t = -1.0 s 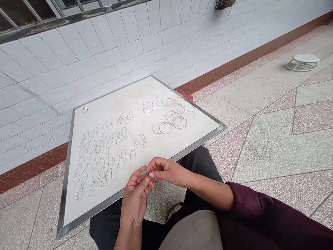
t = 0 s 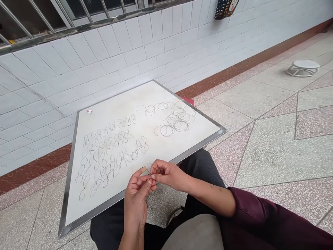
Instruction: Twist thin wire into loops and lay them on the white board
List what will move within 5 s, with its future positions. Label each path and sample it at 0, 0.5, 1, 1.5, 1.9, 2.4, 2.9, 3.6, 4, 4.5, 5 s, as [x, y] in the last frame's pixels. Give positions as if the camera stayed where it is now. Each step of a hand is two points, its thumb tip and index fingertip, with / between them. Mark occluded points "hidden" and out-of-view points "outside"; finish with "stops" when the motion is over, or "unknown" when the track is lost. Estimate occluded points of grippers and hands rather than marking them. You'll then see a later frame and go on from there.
thin wire figure-eight loop: [151, 174] [151, 173] [151, 171] [152, 165] [151, 165] [152, 166] [149, 169] [152, 169] [153, 172] [156, 178] [158, 182]
left hand: [152, 178]/[145, 169] [152, 177]/[145, 169] [153, 173]/[144, 163] [152, 169]/[146, 160] [150, 164]/[144, 159] [150, 167]/[142, 162] [149, 168]/[142, 163] [152, 170]/[144, 163] [152, 172]/[147, 166] [156, 178]/[155, 170] [158, 182]/[152, 168]
right hand: [150, 179]/[152, 175] [149, 176]/[153, 173] [150, 174]/[152, 171] [153, 166]/[152, 164] [151, 165]/[151, 163] [151, 163]/[150, 164] [150, 170]/[150, 167] [151, 168]/[152, 167] [154, 170]/[155, 170] [157, 178]/[157, 177] [159, 181]/[158, 180]

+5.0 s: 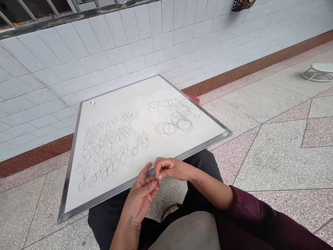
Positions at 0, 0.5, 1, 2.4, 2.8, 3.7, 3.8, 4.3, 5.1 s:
thin wire figure-eight loop: [157, 181] [160, 184] [156, 185] [153, 181] [152, 177] [152, 163] [151, 162] [149, 165] [148, 173]
left hand: [157, 180]/[152, 165] [161, 184]/[154, 164] [155, 182]/[141, 164] [154, 179]/[139, 166] [151, 175]/[138, 165] [148, 162]/[141, 156] [147, 162]/[139, 156] [147, 166]/[138, 158] [146, 172]/[136, 161]
right hand: [158, 179]/[158, 178] [161, 183]/[161, 187] [159, 189]/[154, 184] [153, 176]/[153, 179] [153, 166]/[153, 169] [151, 156]/[150, 153] [151, 160]/[152, 159] [148, 166]/[150, 165] [147, 174]/[151, 172]

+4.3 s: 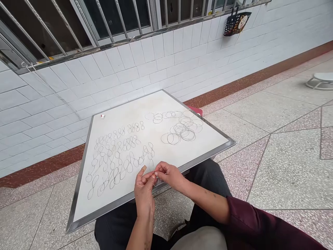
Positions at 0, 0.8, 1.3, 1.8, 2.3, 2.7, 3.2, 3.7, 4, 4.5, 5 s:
thin wire figure-eight loop: [156, 174] [154, 181] [152, 187] [149, 190] [150, 195] [151, 199] [149, 203] [150, 202] stops
left hand: [154, 173]/[145, 167] [153, 179]/[143, 169] [150, 182]/[141, 173] [147, 185]/[140, 176] [149, 190]/[141, 177] [151, 194]/[142, 179] [152, 197]/[142, 181] [151, 198]/[146, 183] [151, 197]/[140, 182] [149, 197]/[140, 183] [150, 196]/[141, 180]
right hand: [154, 174]/[156, 173] [153, 181]/[157, 180] [154, 186]/[157, 185] [151, 191]/[154, 190] [151, 195]/[153, 193] [151, 198]/[156, 198] [151, 199]/[152, 200] [151, 201]/[155, 201] [155, 200]/[157, 201] stops

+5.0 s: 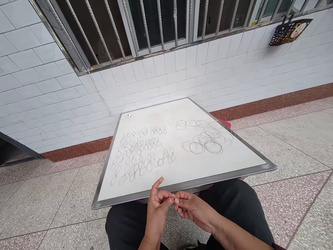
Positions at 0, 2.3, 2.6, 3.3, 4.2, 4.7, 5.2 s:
thin wire figure-eight loop: [174, 199] [168, 128] [166, 129] stops
thin wire loop: hidden hidden hidden [161, 138] [158, 161] [158, 161] [158, 165]
right hand: [174, 199]/[176, 204] [169, 129]/[171, 129] [167, 127]/[170, 129] [160, 138]/[162, 139] [158, 159]/[160, 161] [160, 163]/[160, 162] [159, 174]/[160, 165]

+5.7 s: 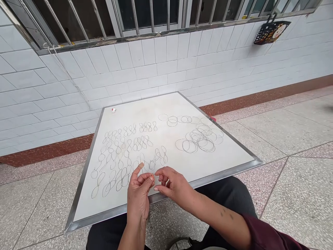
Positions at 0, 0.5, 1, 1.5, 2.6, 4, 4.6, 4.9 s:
thin wire loop: [155, 179] [158, 178] [157, 178] [157, 184] [160, 189] [162, 190] [161, 189] [160, 187]
left hand: [153, 175]/[142, 164] [156, 174]/[148, 164] [154, 175]/[148, 166] [155, 180]/[148, 168] [158, 187]/[152, 174] [164, 192]/[153, 176] [164, 193]/[155, 176] [159, 190]/[150, 177]
right hand: [156, 189]/[155, 178] [160, 184]/[157, 177] [158, 186]/[155, 179] [159, 192]/[156, 185] [160, 190]/[158, 185] [163, 189]/[164, 186] [161, 187]/[163, 186] [160, 189]/[161, 188]

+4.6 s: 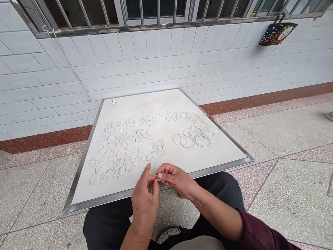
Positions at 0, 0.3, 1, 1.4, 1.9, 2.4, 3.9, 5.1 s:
thin wire loop: [157, 177] [157, 176] [157, 175] [158, 175] [158, 175] [160, 177] [162, 175] [166, 189]
left hand: [159, 180]/[152, 165] [155, 178]/[147, 167] [159, 176]/[153, 168] [160, 175]/[154, 167] [159, 176]/[153, 167] [161, 178]/[154, 168] [162, 179]/[158, 171] [167, 191]/[160, 178]
right hand: [158, 175]/[159, 175] [156, 177]/[157, 176] [159, 177]/[160, 174] [160, 176]/[160, 174] [158, 174]/[160, 174] [163, 173]/[159, 175] [162, 171]/[162, 172] [166, 185]/[162, 182]

